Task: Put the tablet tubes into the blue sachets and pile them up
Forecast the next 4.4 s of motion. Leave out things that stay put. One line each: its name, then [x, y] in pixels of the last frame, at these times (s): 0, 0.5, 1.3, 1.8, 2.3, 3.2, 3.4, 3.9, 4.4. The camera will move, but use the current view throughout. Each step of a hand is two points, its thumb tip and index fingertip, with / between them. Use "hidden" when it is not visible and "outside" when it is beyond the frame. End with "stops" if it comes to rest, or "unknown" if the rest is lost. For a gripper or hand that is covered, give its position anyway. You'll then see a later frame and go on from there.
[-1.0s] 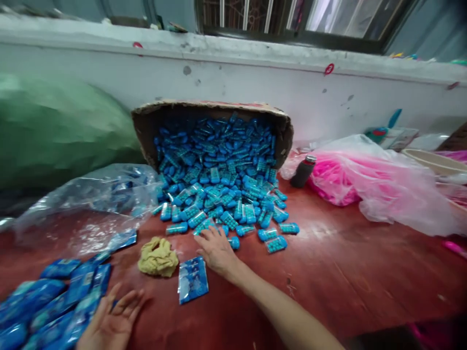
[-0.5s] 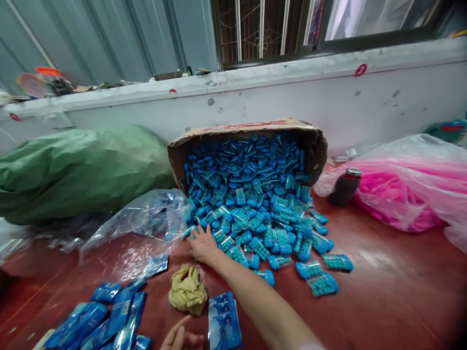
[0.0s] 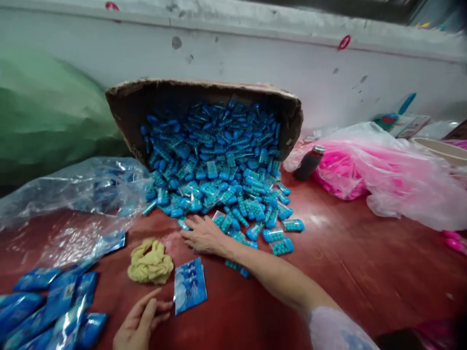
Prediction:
blue sachet: [190, 285] [190, 285] [188, 286] [186, 286] [186, 289] [187, 292] [187, 298] stops
blue tablet tube: [237, 266] [237, 266] [237, 266] [237, 266] [237, 266] [237, 266] [237, 266] [243, 286] [220, 317]
blue tablet tube: [185, 226] [200, 236] stops
right hand: [185, 246]/[182, 238] [175, 278]/[171, 257] [202, 299]/[198, 294] [195, 296]/[194, 294] [194, 307]/[188, 306] [200, 304]/[199, 322] [210, 301]/[211, 315] [241, 291]/[240, 279] [219, 329]/[211, 308]

